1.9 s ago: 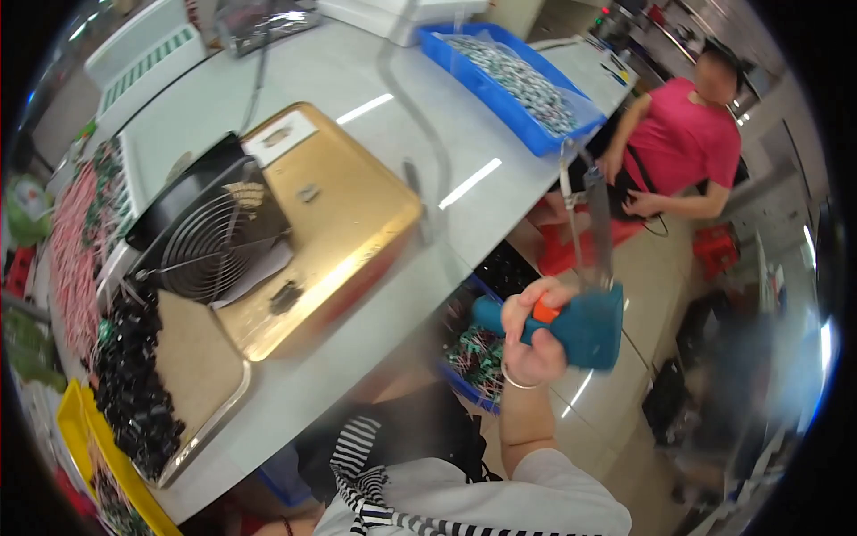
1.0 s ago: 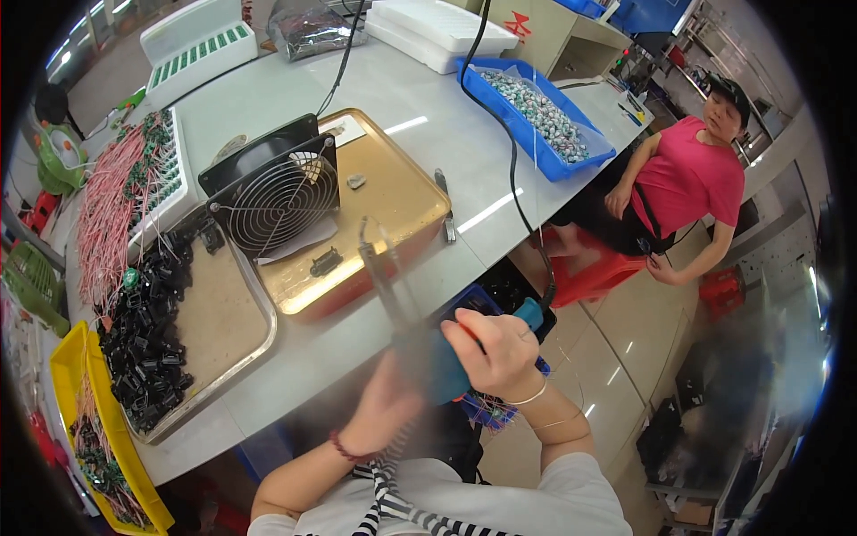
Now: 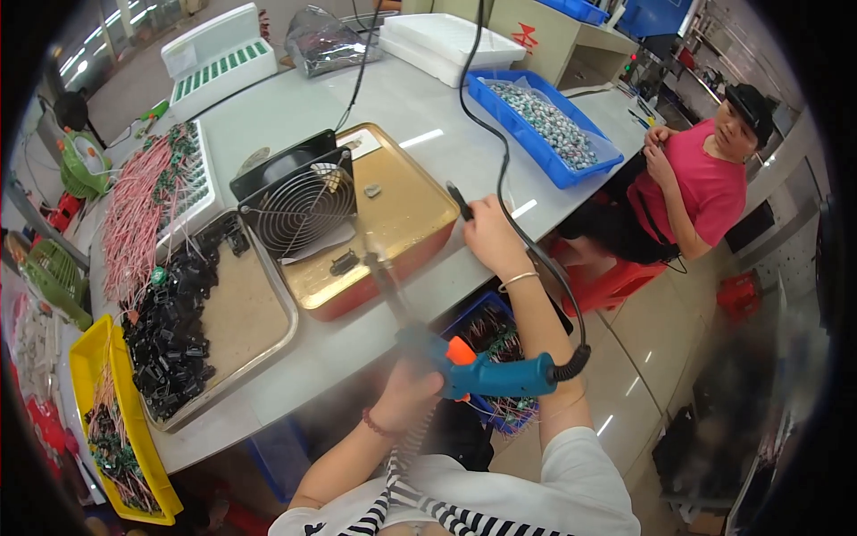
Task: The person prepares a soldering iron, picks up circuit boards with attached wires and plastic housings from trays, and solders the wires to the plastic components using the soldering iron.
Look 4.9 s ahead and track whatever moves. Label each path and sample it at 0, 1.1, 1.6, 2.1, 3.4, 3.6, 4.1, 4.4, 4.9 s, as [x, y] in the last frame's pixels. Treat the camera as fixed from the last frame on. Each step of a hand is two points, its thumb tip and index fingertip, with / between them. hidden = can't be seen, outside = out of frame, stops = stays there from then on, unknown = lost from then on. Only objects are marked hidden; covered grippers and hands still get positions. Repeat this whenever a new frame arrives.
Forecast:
teal soldering gun: [428, 354] [463, 373] [461, 373] [464, 374] [470, 383] [470, 386] [483, 394] [475, 386] [476, 387]
dark utility knife: [461, 205] [491, 254] [477, 252] [477, 243] [492, 268] [489, 267] [502, 238] [494, 264] [484, 266]
left hand: [434, 373]/[444, 343] [453, 374]/[480, 360] [452, 374]/[485, 361] [451, 377]/[482, 359] [462, 389]/[495, 371] [461, 390]/[491, 372] [475, 403]/[501, 386] [463, 392]/[501, 378] [463, 389]/[500, 377]
right hand: [470, 222]/[474, 208] [495, 268]/[503, 265] [499, 264]/[495, 241] [499, 261]/[493, 236] [517, 285]/[512, 258] [514, 284]/[510, 257] [534, 260]/[530, 232] [524, 282]/[521, 257] [516, 282]/[513, 257]

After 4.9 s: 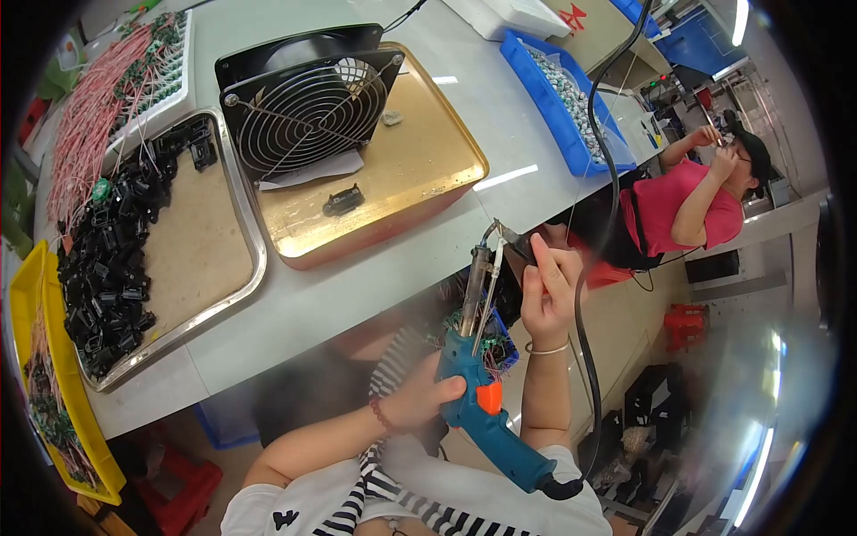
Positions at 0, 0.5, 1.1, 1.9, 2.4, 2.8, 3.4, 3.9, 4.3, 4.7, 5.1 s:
teal soldering gun: [463, 371] [461, 369] [459, 363] [453, 364] [447, 358] [448, 353] [458, 335] [473, 355] [544, 312] [500, 334] [505, 315]
dark utility knife: [524, 247] [527, 243] [517, 243] [503, 211] [522, 205] [496, 188] [466, 124] stops
left hand: [458, 376]/[485, 361] [455, 375]/[486, 362] [454, 371]/[487, 357] [450, 372]/[479, 346] [447, 370]/[466, 337] [446, 360]/[463, 332] [463, 353]/[450, 308] [473, 404]/[458, 351] [204, 307]/[198, 300] [107, 171]/[101, 168] [92, 160]/[80, 162]
right hand: [525, 264]/[532, 238] [531, 265]/[538, 235] [526, 261]/[528, 235] [516, 222]/[499, 219] [534, 221]/[522, 211] [501, 200]/[501, 166] [497, 461]/[484, 454] [484, 324]/[489, 298] [510, 364]/[495, 303] [456, 362]/[466, 318] [463, 345]/[465, 309]

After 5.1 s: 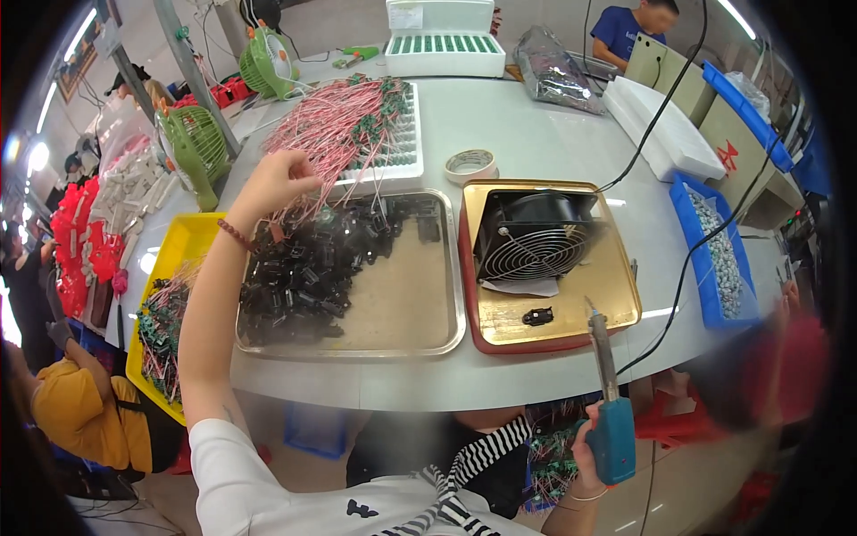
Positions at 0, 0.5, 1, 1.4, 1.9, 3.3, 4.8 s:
teal soldering gun: [613, 433] [618, 441] [612, 448] [609, 454] [612, 456] [588, 455] [593, 455]
green circuit board with wires: hidden [327, 153] [378, 238] [405, 282] [443, 341] [504, 310] hidden
left hand: [317, 181]/[303, 176] [308, 134]/[316, 142] [420, 330]/[420, 310] [426, 368]/[427, 332] [474, 321]/[463, 327] [518, 309]/[510, 306] [515, 309]/[510, 308]
right hand: [576, 445]/[586, 421] [581, 447]/[598, 415] [577, 451]/[593, 424] [573, 455]/[590, 426] [576, 457]/[594, 426] [544, 452]/[552, 443] [542, 458]/[556, 437]

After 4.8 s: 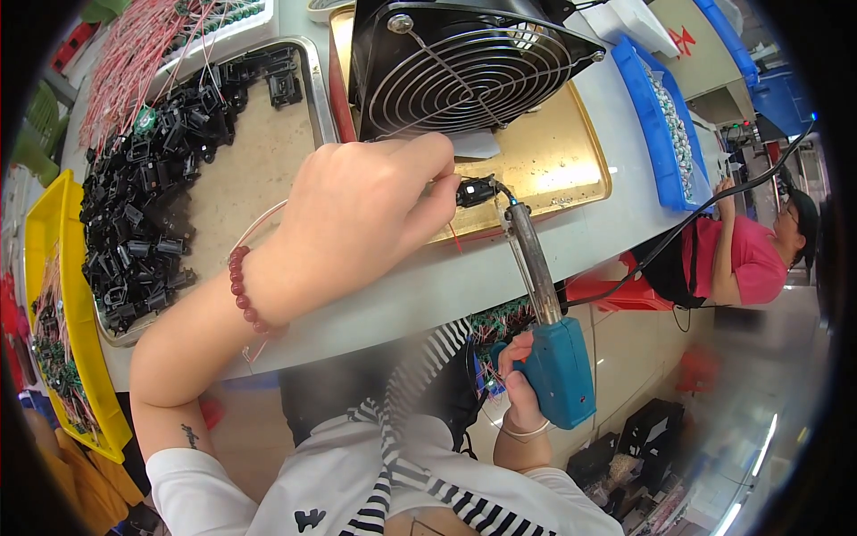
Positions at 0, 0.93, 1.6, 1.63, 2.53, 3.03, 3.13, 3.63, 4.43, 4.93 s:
teal soldering gun: [561, 364] [558, 366] [567, 374] [567, 373] [597, 359] [590, 309] [590, 308] [582, 367] [565, 370] [564, 368]
left hand: [433, 183]/[424, 182] [434, 183]/[425, 182] [437, 185]/[425, 183] [437, 185]/[425, 183] [479, 198]/[466, 176] [478, 201]/[470, 177] [473, 212]/[465, 190] [434, 223]/[429, 203] [436, 193]/[426, 184] [439, 193]/[426, 188]
right hand: [500, 373]/[511, 344] [501, 351]/[507, 341] [508, 383]/[527, 333] [510, 384]/[527, 333] [550, 372]/[565, 314] [544, 356]/[566, 304] [546, 354]/[565, 300] [532, 386]/[547, 324] [506, 374]/[517, 358] [504, 373]/[516, 357]

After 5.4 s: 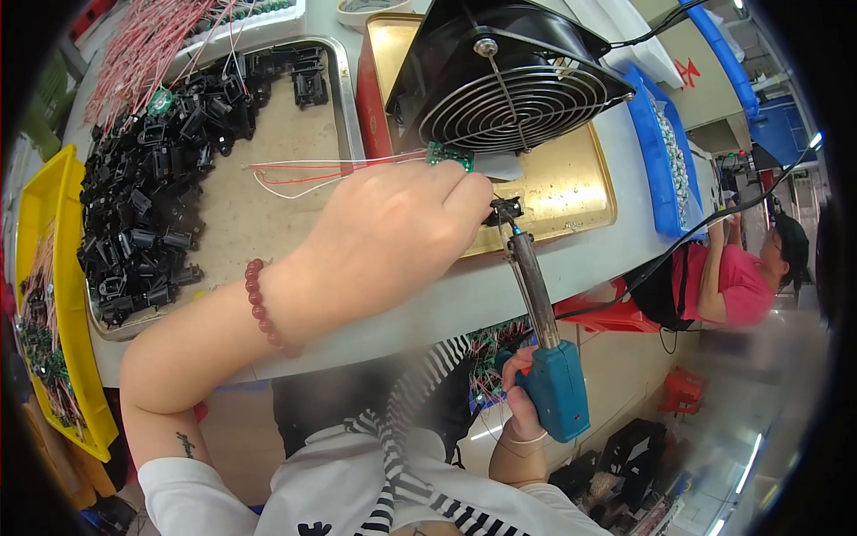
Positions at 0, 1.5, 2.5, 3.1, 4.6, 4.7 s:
teal soldering gun: [557, 383] [572, 385] [569, 373] [571, 352] [558, 371] [558, 372]
black plastic housing: [502, 210] [502, 210] [508, 250] hidden hidden hidden
left hand: [467, 208]/[452, 205] [466, 211]/[453, 205] [460, 246]/[434, 229] unknown
right hand: [500, 381]/[512, 362] [522, 396]/[540, 344] [545, 383]/[549, 338] [532, 361]/[548, 308] [522, 378]/[538, 333] [520, 378]/[532, 334]

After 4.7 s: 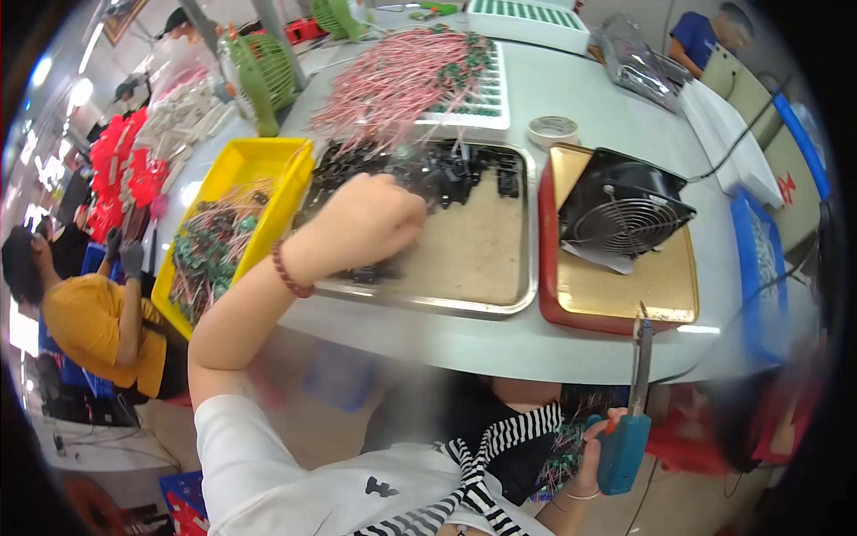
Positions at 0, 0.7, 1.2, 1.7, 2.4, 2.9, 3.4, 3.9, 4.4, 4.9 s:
teal soldering gun: [624, 448] [620, 462] [614, 463] [614, 463] [616, 459] [616, 464] [614, 467] stops
black plastic housing: hidden [477, 238] [488, 236] [568, 285] [568, 290] [562, 285] stops
black plastic housing: hidden hidden hidden hidden hidden hidden [495, 258] [487, 258] [603, 284] [605, 291]
left hand: [411, 233]/[409, 227] [487, 236]/[487, 229] [485, 248]/[497, 235] [554, 287]/[566, 276] [550, 291]/[559, 286] [422, 176]/[419, 161] [491, 277]/[494, 264] [475, 269]/[487, 249] [585, 290]/[595, 277] [581, 299]/[592, 283]
right hand: [593, 440]/[614, 414] [595, 448]/[601, 436] [585, 451]/[595, 439] [585, 453]/[598, 438] [587, 446]/[603, 429] [586, 452]/[597, 439] stops

